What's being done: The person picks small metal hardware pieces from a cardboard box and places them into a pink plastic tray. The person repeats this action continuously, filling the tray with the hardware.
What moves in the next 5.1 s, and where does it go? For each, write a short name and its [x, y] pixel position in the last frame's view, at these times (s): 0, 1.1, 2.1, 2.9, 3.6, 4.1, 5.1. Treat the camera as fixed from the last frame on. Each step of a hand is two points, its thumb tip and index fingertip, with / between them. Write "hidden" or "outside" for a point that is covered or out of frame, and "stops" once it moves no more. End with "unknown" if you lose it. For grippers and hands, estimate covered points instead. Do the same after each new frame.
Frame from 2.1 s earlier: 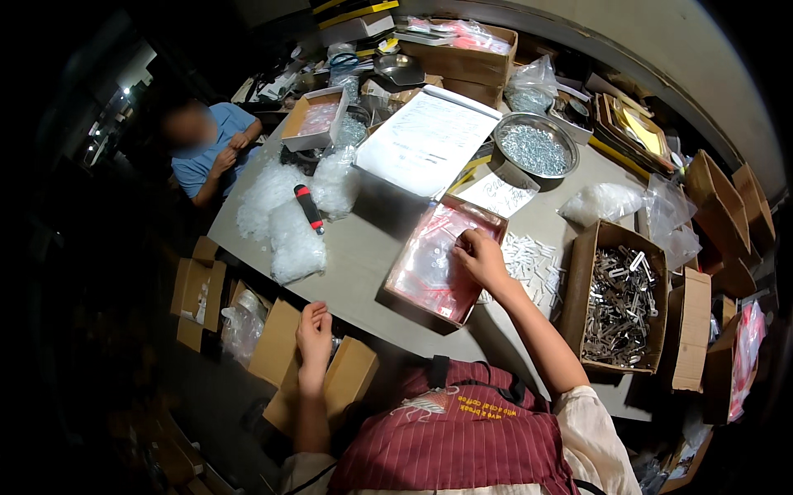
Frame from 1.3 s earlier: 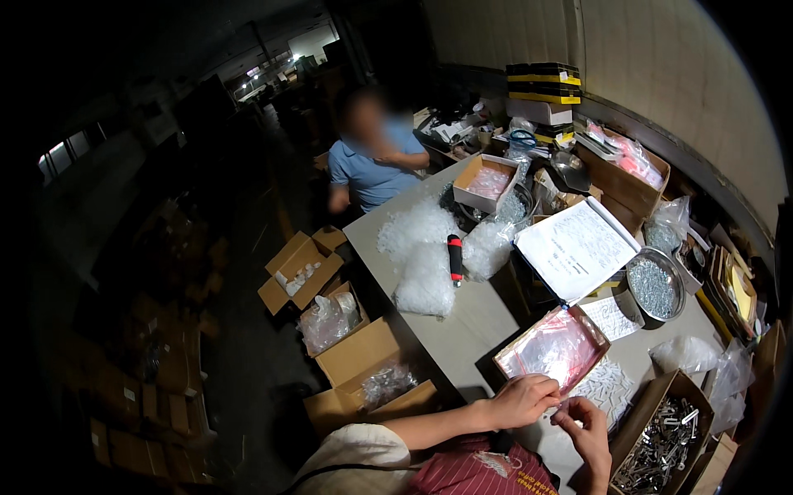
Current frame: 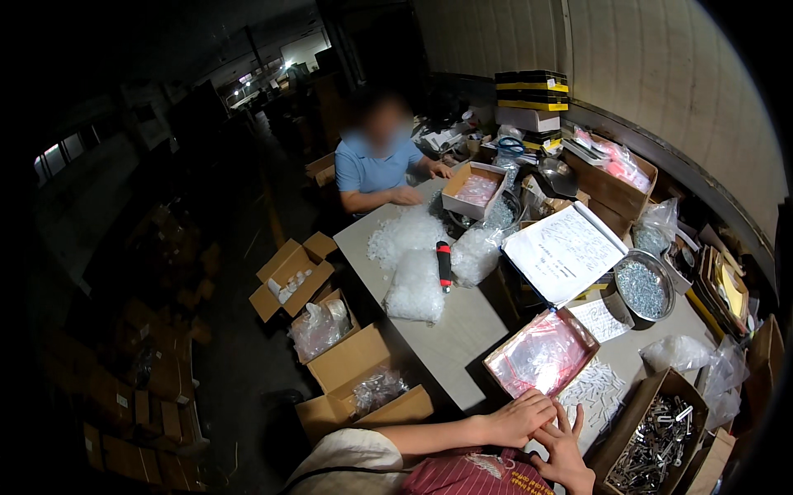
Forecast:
small clear zip bag: [540, 438] hidden hidden [549, 427] [547, 439] [533, 425] [529, 420]
left hand: [534, 427]/[547, 418] [535, 415]/[532, 405] [539, 419]/[541, 411] [557, 438]/[564, 425] [547, 446]/[554, 437] [539, 439]/[541, 431] [535, 432]/[538, 427]
right hand: [531, 461]/[526, 434] [553, 427]/[569, 405] [587, 417]/[590, 414] [561, 435]/[554, 411] [582, 458]/[589, 435] [642, 452]/[651, 443] [638, 431]/[641, 425]

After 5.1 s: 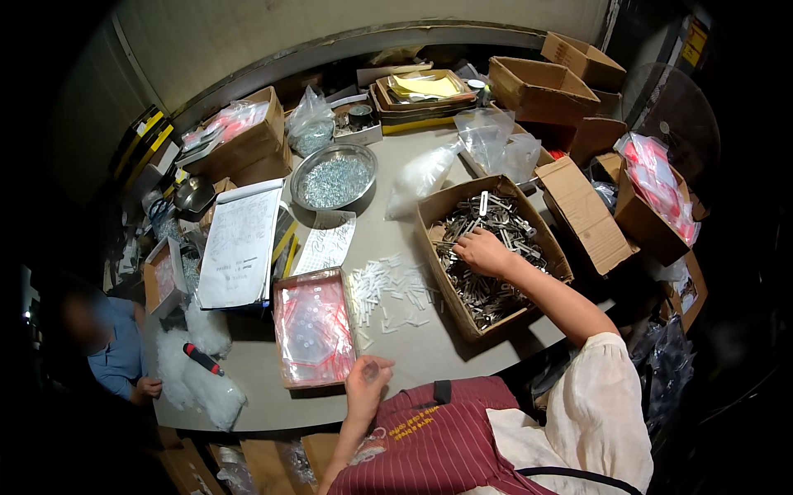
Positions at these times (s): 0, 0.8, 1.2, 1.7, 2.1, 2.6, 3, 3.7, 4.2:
small clear zip bag: [370, 371] [372, 372] [367, 349] [369, 353] [386, 358] [382, 362] [388, 310] [372, 327] [372, 354]
slotted metal brackets: hidden hidden [431, 303] [415, 360] [390, 349] [386, 360] [393, 323] [379, 333] [379, 362]
left hand: [388, 370]/[384, 365] [389, 370]/[384, 365] [390, 343]/[385, 337] [394, 351]/[388, 352] [402, 351]/[389, 345] [410, 365]/[405, 348] [377, 357]/[383, 350] [359, 329]/[361, 319] [363, 348]/[361, 345]
right hand: [465, 257]/[462, 252] [465, 249]/[460, 244] [454, 291]/[451, 296] [437, 335]/[434, 343] [429, 334]/[414, 331] [401, 363]/[384, 352] [399, 284]/[397, 291] [385, 322]/[383, 319] [374, 349]/[374, 340]

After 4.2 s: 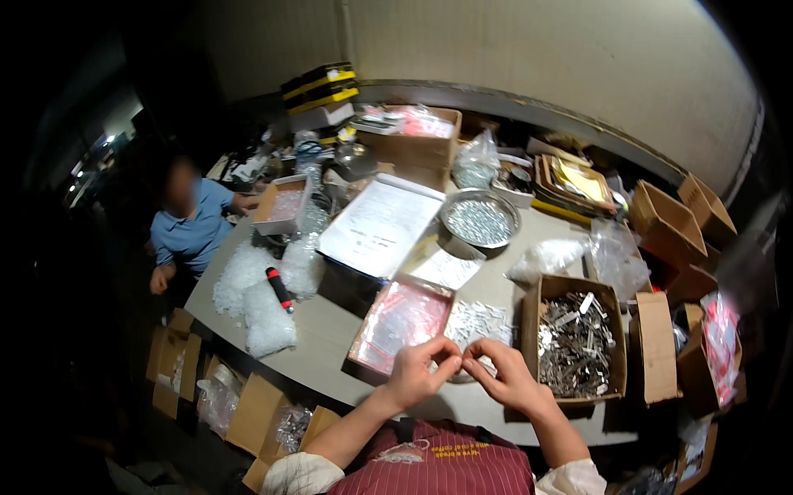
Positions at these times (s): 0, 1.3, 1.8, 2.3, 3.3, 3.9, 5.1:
small clear zip bag: hidden hidden hidden hidden hidden [424, 343] [450, 413]
left hand: [458, 360]/[456, 357] [180, 469]/[212, 476] outside outside outside [285, 388]/[288, 392] [438, 385]/[441, 381]
right hand: [466, 365]/[469, 359] [423, 367]/[424, 364] [417, 366]/[423, 365] [417, 364]/[423, 363] [418, 364]/[422, 362] [419, 345]/[426, 331] [448, 404]/[448, 403]

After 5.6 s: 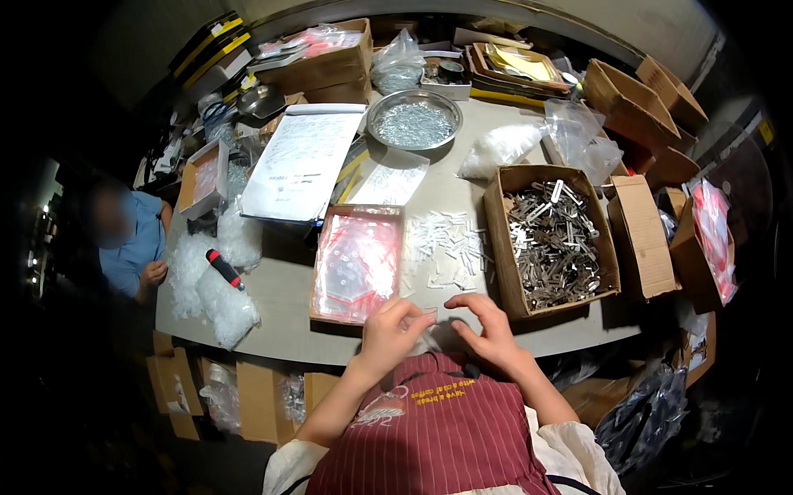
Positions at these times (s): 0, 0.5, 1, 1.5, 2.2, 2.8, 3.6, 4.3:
small clear zip bag: [432, 328] [433, 332] [436, 330] [436, 333] [423, 317] [418, 320] [430, 317] [440, 314]
white plastic wall plugs: hidden hidden [477, 291] [441, 323] hidden hidden hidden hidden
slotted metal brackets: hidden hidden hidden hidden hidden [529, 198] [548, 239] [454, 300]
left hand: [428, 318]/[417, 320] [426, 327]/[424, 309] [445, 336]/[440, 314] [449, 331]/[442, 316] [440, 322]/[435, 313] [433, 318]/[426, 310] [446, 318]/[439, 307] [456, 318]/[453, 299]
right hand: [457, 327]/[452, 310] [453, 352]/[426, 330] [474, 303]/[480, 298] [448, 328]/[446, 314] [521, 212]/[522, 211] [527, 200]/[532, 208] [544, 243]/[545, 242] [467, 328]/[451, 315]

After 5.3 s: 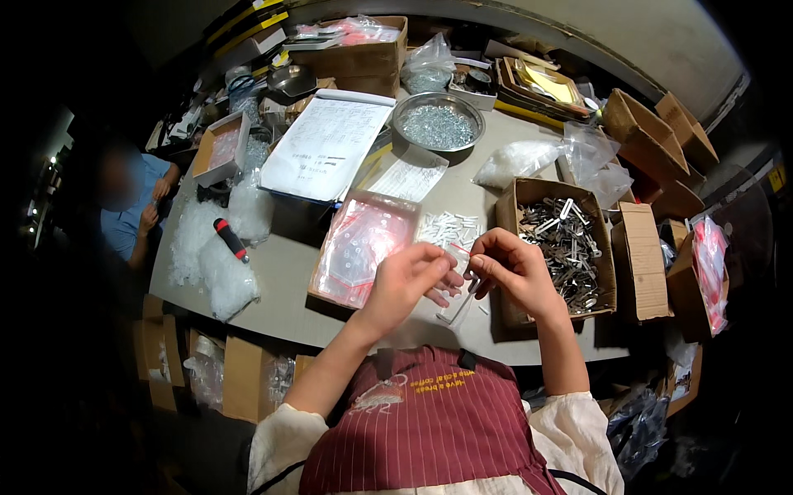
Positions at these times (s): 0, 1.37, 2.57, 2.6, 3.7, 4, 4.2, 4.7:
small clear zip bag: hidden [379, 247] [367, 262] [368, 262] [377, 293] [406, 299] [419, 302] [425, 314]
white plastic wall plugs: hidden hidden hidden hidden [464, 278] [486, 297] [481, 306] [437, 309]
left hand: [444, 267]/[451, 264] [273, 349]/[271, 345] [347, 265]/[352, 264] [343, 263]/[349, 260] [384, 293]/[376, 289] [415, 308]/[399, 306] [428, 311]/[413, 302] [425, 316]/[426, 303]
right hand: [473, 262]/[475, 258] [382, 248]/[385, 237] [387, 255]/[385, 244] [388, 254]/[386, 243] [455, 289]/[468, 285] [483, 307]/[488, 304] [483, 314]/[486, 313] [453, 318]/[447, 303]

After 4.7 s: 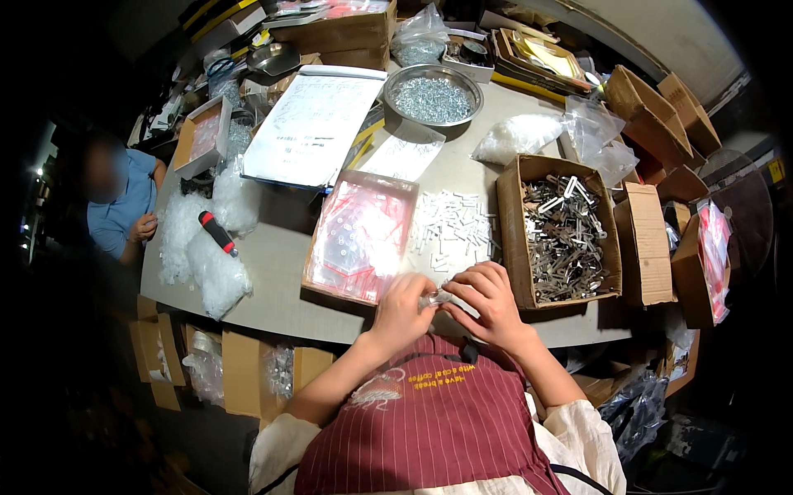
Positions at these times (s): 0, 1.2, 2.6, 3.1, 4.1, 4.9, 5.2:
small clear zip bag: [429, 301] [425, 308] [430, 313] [444, 304] [452, 299] [447, 275] [439, 286]
slotted metal brackets: hidden [530, 224] [465, 293] [470, 302] [453, 296] [444, 296] [440, 295]
left hand: [428, 303]/[429, 289] [438, 312]/[433, 303] [458, 289]/[470, 287] [467, 318]/[469, 302] [460, 304]/[460, 273] [435, 277]/[437, 259] [433, 273]/[429, 273]
right hand: [458, 305]/[452, 290] [534, 236]/[539, 234] [486, 282]/[478, 264] [482, 282]/[480, 270] [457, 296]/[467, 277] [465, 277]/[469, 266] [452, 275]/[457, 265]

